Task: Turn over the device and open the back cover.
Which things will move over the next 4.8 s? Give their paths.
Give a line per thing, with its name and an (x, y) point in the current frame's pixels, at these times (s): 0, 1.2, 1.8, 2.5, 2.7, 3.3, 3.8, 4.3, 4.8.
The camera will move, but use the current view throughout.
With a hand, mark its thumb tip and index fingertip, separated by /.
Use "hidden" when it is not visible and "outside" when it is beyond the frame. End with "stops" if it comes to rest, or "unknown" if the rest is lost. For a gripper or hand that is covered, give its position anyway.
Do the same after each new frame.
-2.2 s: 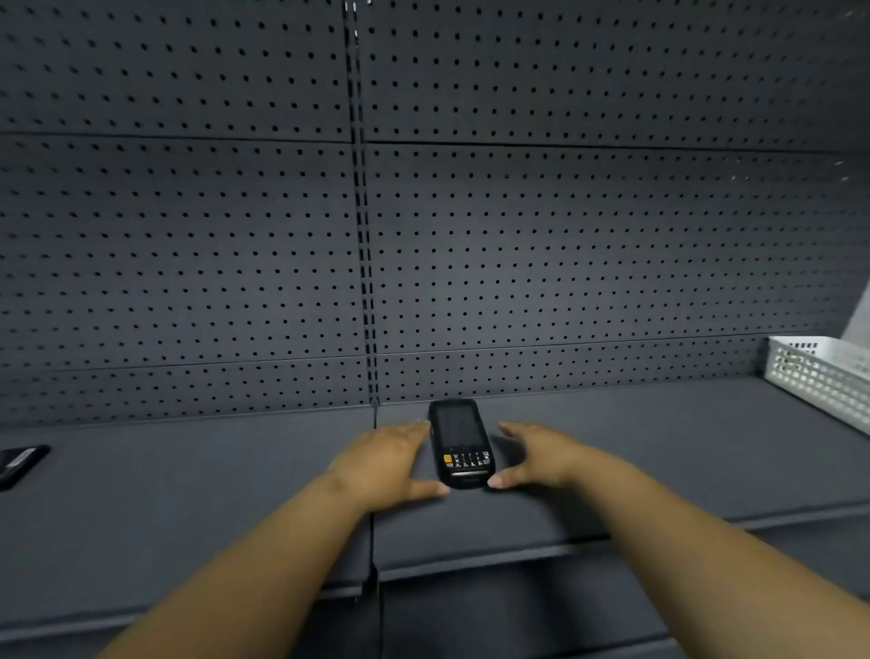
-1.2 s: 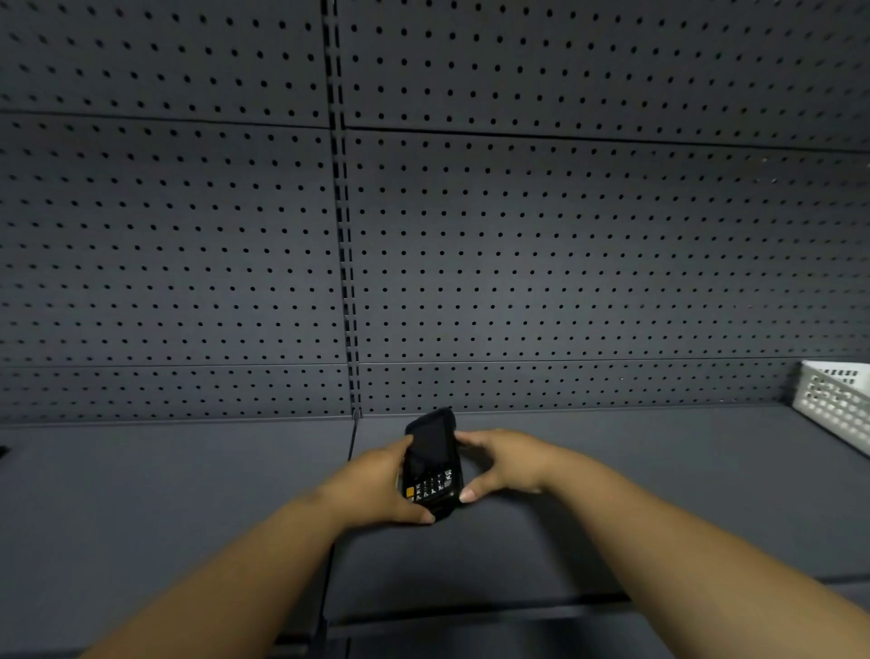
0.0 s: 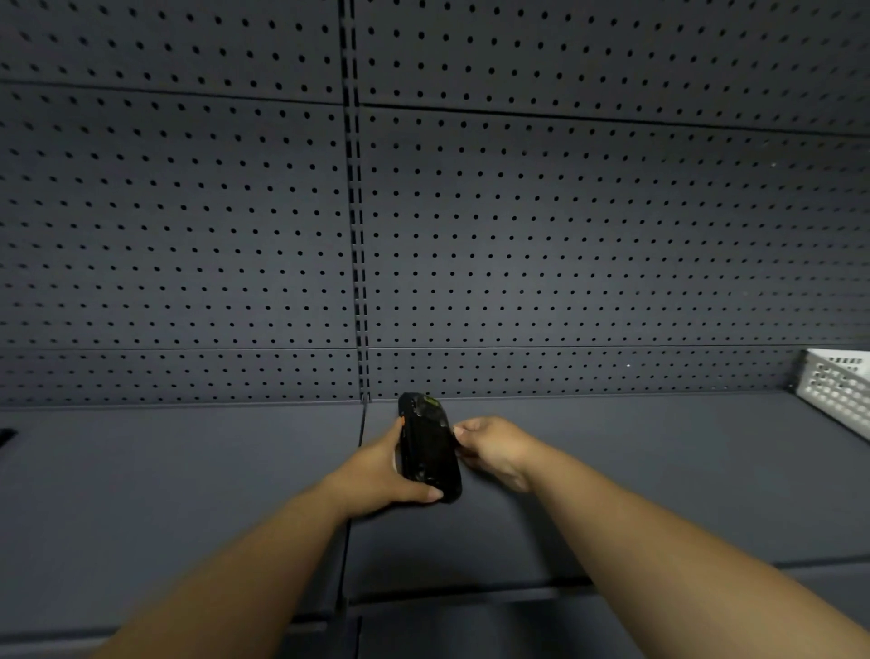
left hand: (439, 494)/(428, 416) (447, 507)/(432, 438) (441, 507)/(427, 438) (441, 509)/(426, 441) (442, 508)/(427, 440) (415, 422)/(417, 413) (401, 422)/(403, 425) (400, 418)/(408, 421) (403, 418)/(400, 427)
right hand: (454, 433)/(443, 439) (480, 490)/(461, 436) (458, 418)/(456, 411) (467, 412)/(465, 418) (461, 416)/(462, 422) (455, 498)/(448, 434) (456, 500)/(451, 444) stops

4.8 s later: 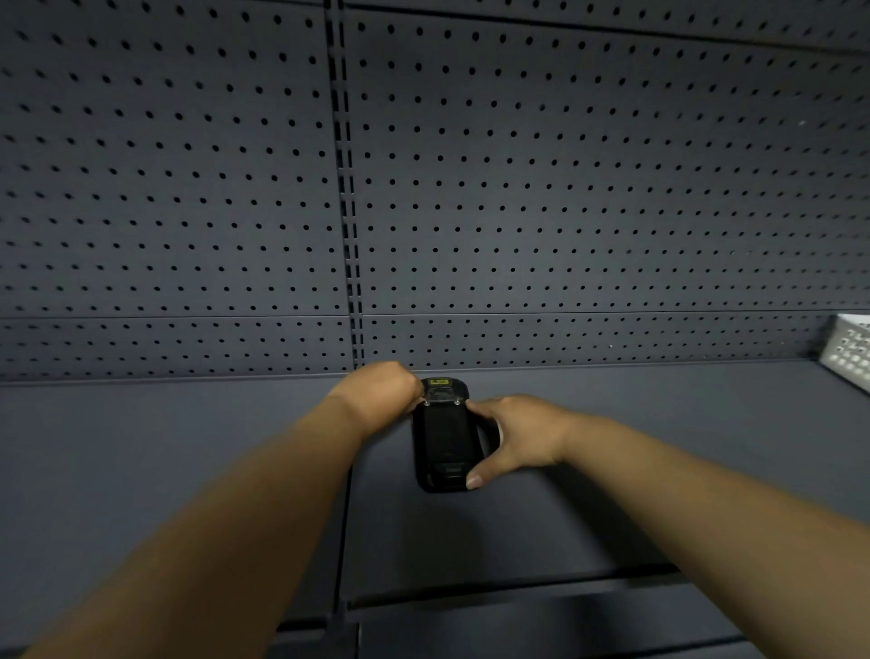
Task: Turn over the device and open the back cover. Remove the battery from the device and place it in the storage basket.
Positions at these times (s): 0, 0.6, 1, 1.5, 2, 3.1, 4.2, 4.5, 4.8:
black handheld scanner device: (446, 435) (445, 431) (443, 429) (449, 461) (444, 429) (441, 428) (446, 434) (445, 434) (445, 425)
black back cover: (446, 438) (447, 434) (444, 433) (450, 418) (546, 433) hidden (552, 439) stops
black labeled battery: hidden hidden hidden hidden (447, 433) (440, 433) (448, 429) (448, 430) (492, 384)
left hand: (402, 392)/(399, 402) (441, 433)/(427, 382) (444, 493)/(420, 386) (446, 493)/(433, 394) (445, 492)/(418, 391) (445, 491)/(416, 395) (445, 491)/(430, 410) (446, 491)/(427, 404) (442, 458)/(426, 417)
right hand: (465, 489)/(454, 424) (451, 457)/(451, 385) (438, 445)/(442, 394) (458, 390)/(453, 378) (552, 410)/(544, 403) (444, 453)/(457, 430) (407, 409)/(444, 407) (413, 412)/(453, 408) (466, 372)/(508, 393)

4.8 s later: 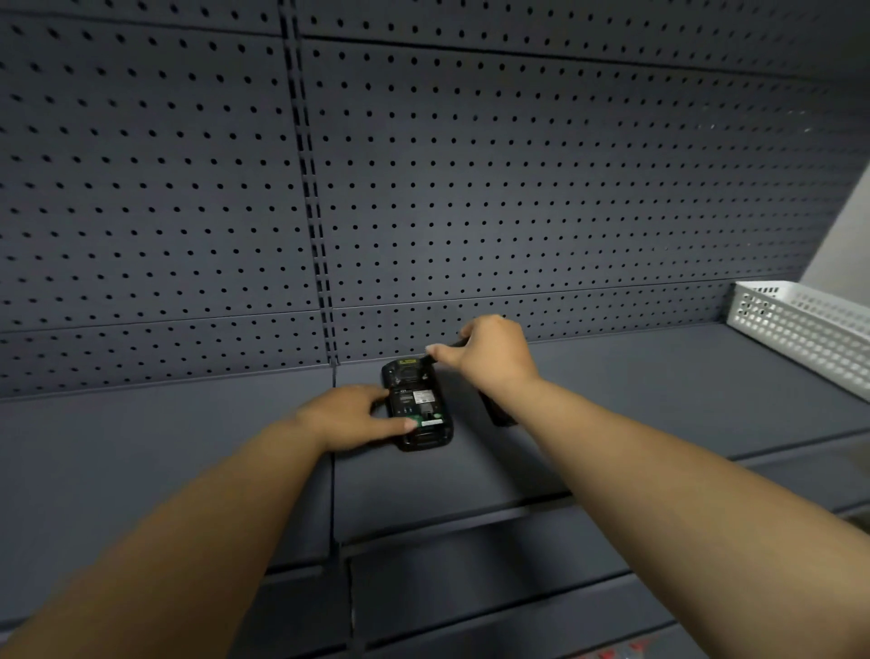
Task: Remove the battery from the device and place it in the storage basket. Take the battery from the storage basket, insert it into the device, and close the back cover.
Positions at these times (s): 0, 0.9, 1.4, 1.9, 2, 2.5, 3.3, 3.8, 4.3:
black labeled battery: (451, 352) (679, 336) (702, 343) (820, 311) (852, 299) outside (856, 349) outside hidden
left hand: (414, 421)/(398, 392) (628, 347)/(586, 357) (641, 354)/(600, 363) (710, 341)/(670, 336) (732, 335)/(690, 329) (813, 331)/(769, 328) (792, 334)/(751, 331) (803, 332)/(758, 327) (749, 340)/(705, 330)
right hand: (429, 345)/(466, 359) (660, 329)/(674, 337) (687, 335)/(698, 345) (802, 301)/(808, 314) (834, 291)/(837, 302) outside (837, 342)/(852, 341) (868, 325)/(858, 322) (788, 328)/(808, 329)

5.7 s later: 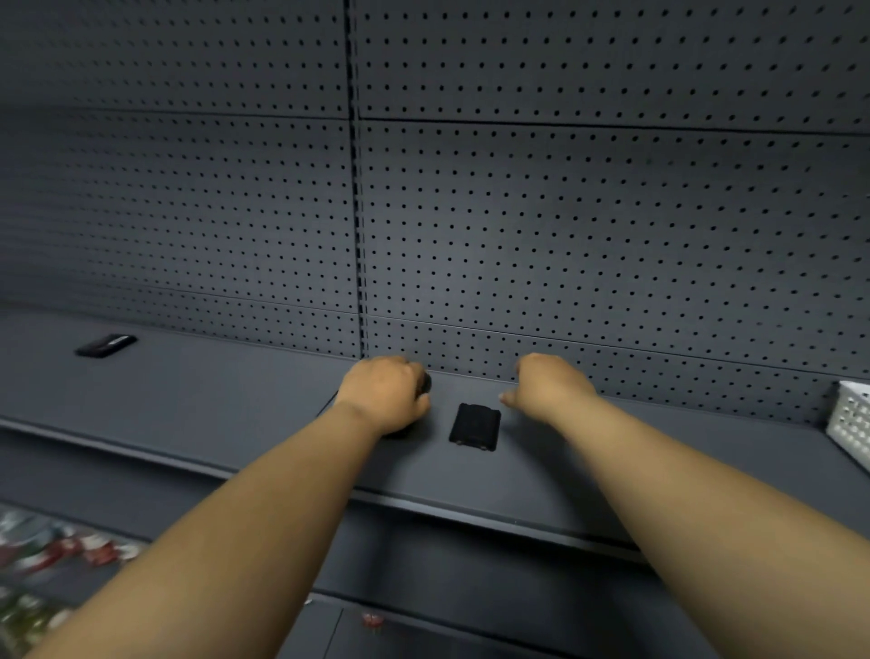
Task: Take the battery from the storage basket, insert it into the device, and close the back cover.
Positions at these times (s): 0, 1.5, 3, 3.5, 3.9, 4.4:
black labeled battery: (106, 345) (106, 345) (103, 339) (122, 341) (127, 332) (176, 322)
left hand: (427, 387)/(414, 378) (240, 345)/(244, 335) (103, 344)/(99, 334) (114, 352)/(113, 347) (119, 344)/(119, 336) (174, 334)/(166, 325)
right hand: (507, 390)/(522, 379) (309, 356)/(329, 353) (137, 349)/(173, 343) (154, 347)/(186, 343) (165, 342)/(196, 341) (231, 342)/(256, 344)

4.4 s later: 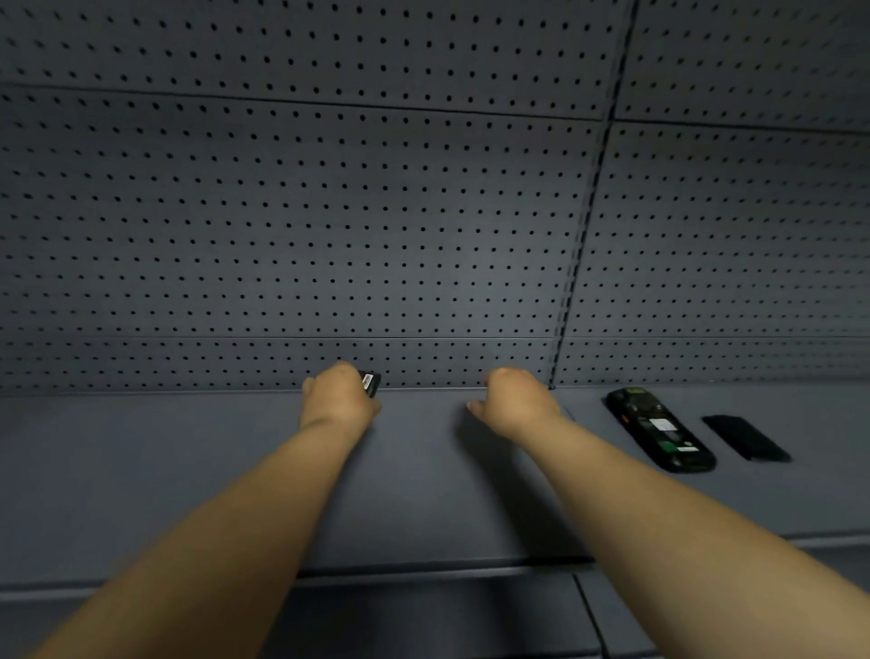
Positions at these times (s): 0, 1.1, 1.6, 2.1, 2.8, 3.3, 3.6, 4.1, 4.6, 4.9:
black labeled battery: (367, 383) (567, 397) (630, 386) (758, 392) (800, 392) (758, 401) (743, 413) (736, 426) (731, 424) (711, 422)
left hand: (373, 399)/(348, 388) (527, 408)/(496, 393) (581, 399)/(551, 382) (683, 406)/(651, 391) (728, 408)/(684, 372) (659, 389)/(651, 390) (649, 405)/(653, 410) (650, 421)/(657, 425) (665, 418)/(650, 425) (667, 445)/(633, 422)
right hand: (476, 398)/(491, 394) (623, 410)/(624, 393) (680, 398)/(680, 391) (736, 387)/(721, 380) (705, 391)/(729, 386) (688, 401)/(697, 391) (680, 405)/(696, 402) (677, 424)/(701, 422) (676, 421)/(695, 420) (685, 444)/(667, 422)

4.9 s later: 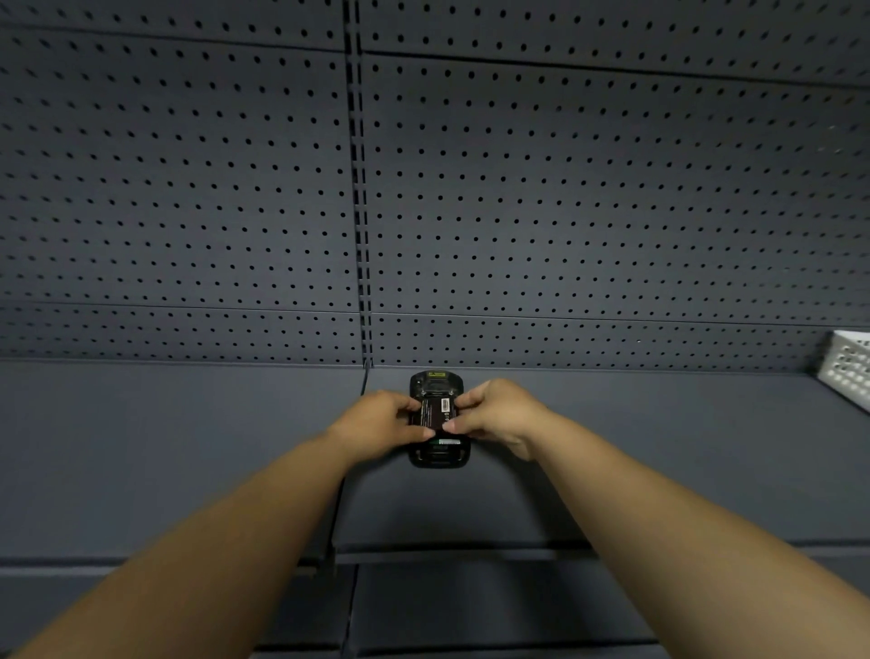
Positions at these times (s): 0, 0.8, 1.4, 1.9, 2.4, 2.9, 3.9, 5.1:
black handheld scanner device: (438, 420) (438, 420) (438, 420) (438, 420) (438, 420) (438, 420) (438, 420) (437, 439)
black back cover: (543, 429) (543, 429) (543, 429) (543, 429) (543, 429) (543, 429) (543, 429) (445, 400)
left hand: (431, 435)/(419, 409) (421, 435)/(422, 406) (422, 435)/(425, 407) (419, 441)/(420, 411) (424, 430)/(424, 408) (423, 425)/(427, 414) (434, 415)/(411, 440) (426, 461)/(422, 390)
right hand: (447, 436)/(457, 410) (452, 438)/(452, 410) (450, 432)/(450, 410) (448, 423)/(451, 404) (451, 419)/(454, 404) (453, 426)/(453, 409) (473, 416)/(478, 395) (454, 377)/(452, 365)

